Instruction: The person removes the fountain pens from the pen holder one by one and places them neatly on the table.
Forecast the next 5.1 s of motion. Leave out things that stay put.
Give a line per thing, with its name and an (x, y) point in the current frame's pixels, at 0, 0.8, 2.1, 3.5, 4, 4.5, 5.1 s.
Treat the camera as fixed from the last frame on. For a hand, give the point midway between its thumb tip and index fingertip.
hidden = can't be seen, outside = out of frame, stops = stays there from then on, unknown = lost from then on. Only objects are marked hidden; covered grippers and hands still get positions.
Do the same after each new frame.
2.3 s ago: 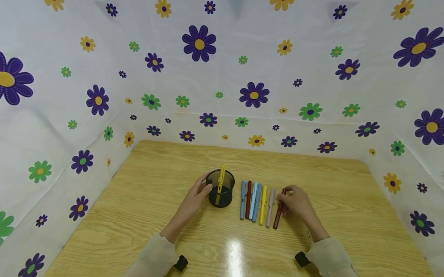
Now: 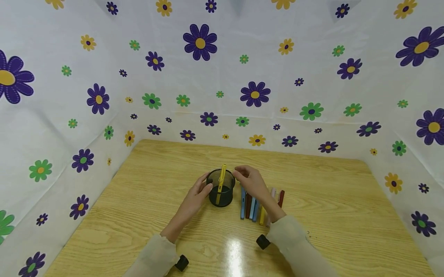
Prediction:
yellow fountain pen: (221, 184) (221, 184) (243, 171) (282, 181) (298, 182) (302, 189) (299, 198)
right hand: (234, 169) (222, 173) (253, 162) (286, 171) (301, 168) (304, 173) (300, 182)

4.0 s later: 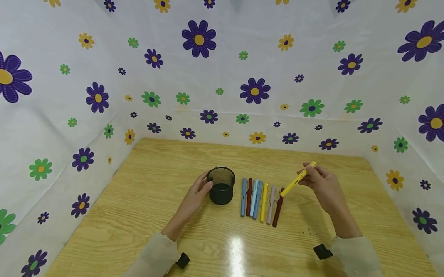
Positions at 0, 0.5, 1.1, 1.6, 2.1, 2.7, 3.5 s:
yellow fountain pen: (298, 179) (302, 187) (299, 196) (295, 202) (290, 207) (289, 209) (288, 210)
right hand: (301, 165) (304, 170) (300, 179) (295, 188) (292, 189) (289, 191) (289, 191)

